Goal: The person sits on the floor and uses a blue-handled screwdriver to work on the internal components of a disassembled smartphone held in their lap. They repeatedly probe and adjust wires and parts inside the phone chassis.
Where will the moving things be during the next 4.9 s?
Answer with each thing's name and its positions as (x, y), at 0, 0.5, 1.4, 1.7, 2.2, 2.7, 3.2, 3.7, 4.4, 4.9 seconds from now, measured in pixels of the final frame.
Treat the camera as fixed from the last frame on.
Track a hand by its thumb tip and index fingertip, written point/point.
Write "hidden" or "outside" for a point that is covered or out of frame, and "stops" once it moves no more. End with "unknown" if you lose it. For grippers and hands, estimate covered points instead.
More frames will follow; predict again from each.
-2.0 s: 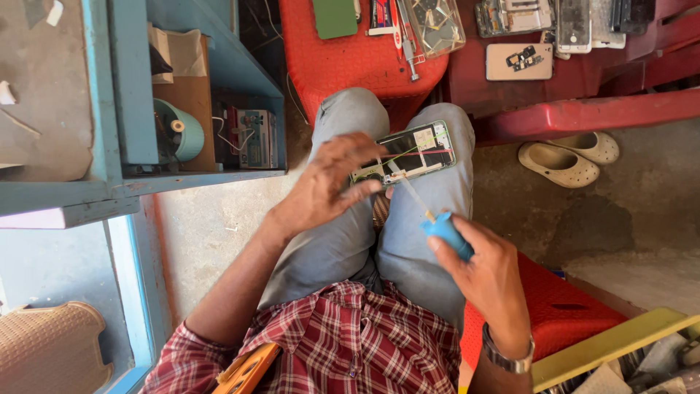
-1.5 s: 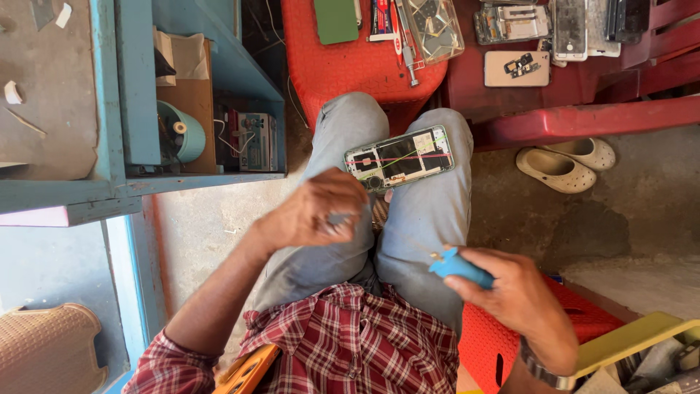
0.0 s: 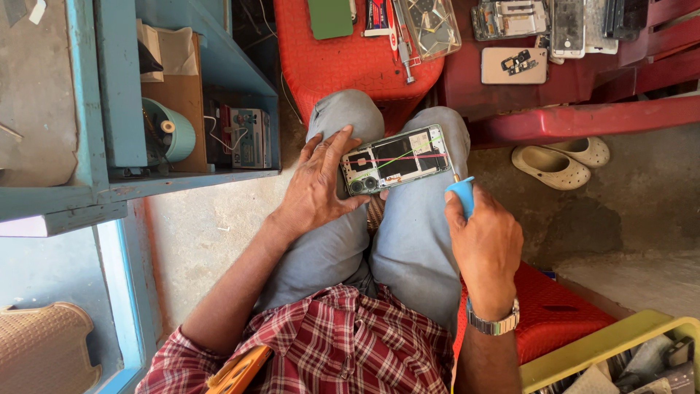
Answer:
blue-handled screwdriver: (462, 192) (462, 187) (441, 188) (450, 185) (454, 181) (448, 182) (445, 183) (443, 183) (416, 192) (428, 188)
right hand: (450, 195)/(467, 201) (449, 192)/(471, 195) (430, 196)/(454, 190) (439, 192)/(464, 192) (441, 191)/(467, 192) (438, 191)/(463, 192) (436, 191)/(461, 187) (434, 193)/(460, 188) (409, 201)/(436, 189) (418, 198)/(446, 183)

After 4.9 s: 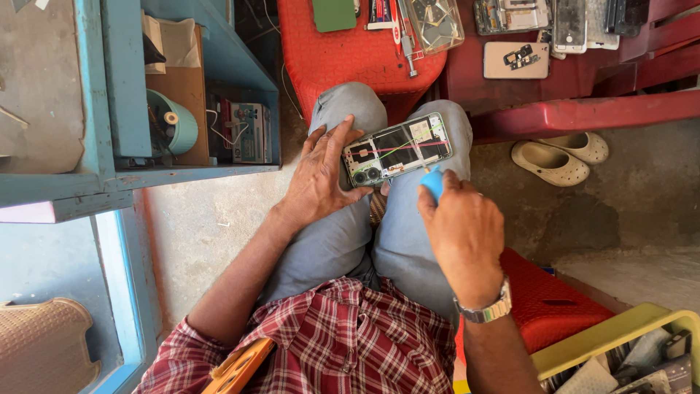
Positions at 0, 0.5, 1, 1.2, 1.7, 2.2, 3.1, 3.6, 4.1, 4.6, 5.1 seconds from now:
opened smartphone with rubber bands: (397, 150) (397, 150) (396, 151) (396, 151) (395, 151) (393, 152) (395, 151) (394, 155) (392, 163) stops
blue-handled screwdriver: (432, 180) (437, 177) (407, 186) (418, 182) (392, 189) (388, 192) (382, 196) (402, 199) (432, 226) (442, 250) (401, 209)
left hand: (366, 193)/(346, 115) (366, 193)/(347, 115) (365, 194)/(343, 114) (365, 193)/(340, 113) (364, 193)/(333, 110) (366, 196)/(331, 111) (366, 196)/(333, 110) (362, 195)/(331, 110) (366, 205)/(362, 146) (335, 203)/(334, 201) (351, 211)/(322, 136)
right hand: (422, 189)/(450, 175) (427, 188)/(453, 185) (398, 197)/(424, 183) (409, 193)/(436, 186) (384, 202)/(411, 184) (378, 203)/(403, 183) (374, 208)/(399, 191) (394, 209)/(414, 196) (428, 237)/(435, 218) (441, 263)/(441, 236) (394, 217)/(410, 203)

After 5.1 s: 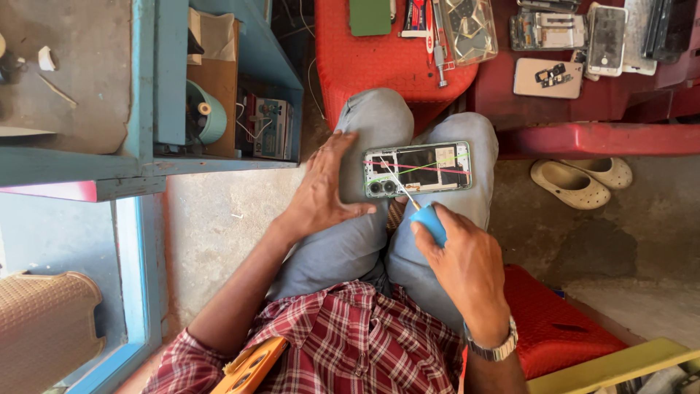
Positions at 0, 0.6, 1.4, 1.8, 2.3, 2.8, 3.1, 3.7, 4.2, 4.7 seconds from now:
blue-handled screwdriver: (425, 218) (408, 206) (412, 206) (415, 208) (413, 207) (416, 205) (416, 205) (420, 206) (418, 205) (401, 202)
left hand: (372, 214)/(353, 137) (374, 208)/(364, 146) stops
right hand: (418, 225)/(434, 213) (398, 216)/(423, 197) (401, 217)/(427, 200) (405, 217)/(430, 199) (402, 216)/(428, 199) (406, 217)/(432, 200) (406, 215)/(433, 199) (410, 215)/(437, 202) (408, 215)/(436, 200) (393, 215)/(419, 193)

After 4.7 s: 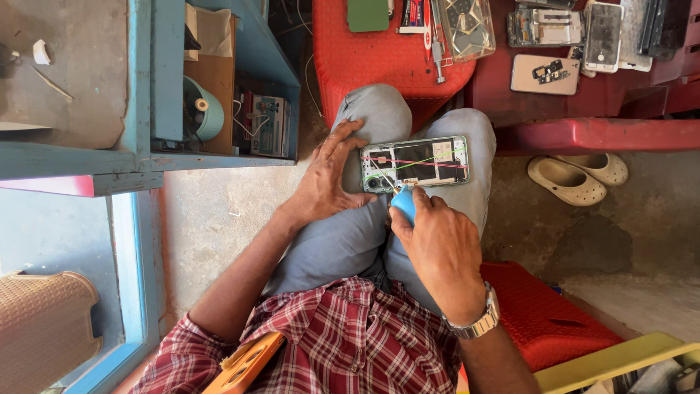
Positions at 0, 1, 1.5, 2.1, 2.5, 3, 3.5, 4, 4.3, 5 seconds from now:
opened smartphone with rubber bands: (416, 164) (415, 165) (407, 185) (431, 179) (436, 204) stops
blue-handled screwdriver: (402, 199) (417, 195) (452, 189) (486, 209) (483, 230) (477, 225) (473, 219) (473, 218) (466, 217) (473, 216)
left hand: (373, 202)/(365, 143) (373, 204)/(364, 144) (361, 204)/(377, 139) (417, 164)/(416, 132) (437, 180)/(435, 156) stops
right hand: (394, 212)/(420, 190) (409, 207)/(430, 181) (452, 198)/(448, 179) (485, 213)/(478, 204) (475, 232)/(484, 228) (467, 227)/(490, 219) (463, 221)/(489, 212) (461, 221)/(489, 211) (455, 221)/(484, 210) (461, 221)/(489, 211)

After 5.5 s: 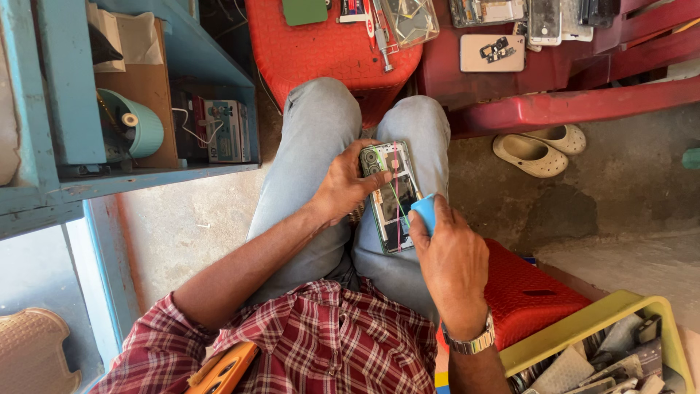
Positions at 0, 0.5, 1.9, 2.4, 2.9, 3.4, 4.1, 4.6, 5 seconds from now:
opened smartphone with rubber bands: (394, 196) (395, 196) (394, 197) (394, 196) (394, 198) (374, 186) (355, 192) (355, 192) (343, 186)
blue-handled screwdriver: (424, 207) (422, 207) (423, 209) (420, 208) (428, 208) (436, 219) (409, 258) (416, 239) (372, 201)
left hand: (390, 176)/(383, 149) (391, 176)/(386, 149) (392, 176)/(386, 148) (391, 177)/(386, 148) (392, 178)/(386, 149) (366, 168)/(346, 143) (337, 234)/(351, 212) (257, 193)/(254, 189) (323, 198)/(294, 152)
right hand: (412, 214)/(440, 196) (412, 216)/(436, 197) (413, 216)/(438, 199) (410, 217)/(433, 199) (417, 214)/(443, 199) (424, 223)/(442, 207) (406, 272)/(413, 242) (414, 252)/(421, 232) (362, 211)/(385, 186)

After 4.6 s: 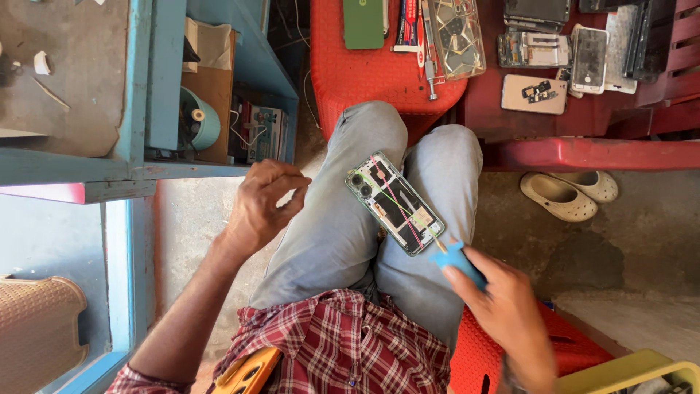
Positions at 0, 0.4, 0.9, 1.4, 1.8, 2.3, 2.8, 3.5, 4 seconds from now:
opened smartphone with rubber bands: (395, 204) (388, 197) (387, 194) stops
blue-handled screwdriver: (452, 258) (415, 216) (411, 208) (408, 205) stops
left hand: (309, 190)/(307, 186) (367, 205)/(348, 158) (370, 206)/(356, 157) stops
right hand: (449, 271)/(456, 253) (404, 224)/(429, 203) (400, 216)/(426, 199) (397, 212)/(424, 198) (397, 213)/(425, 195) stops

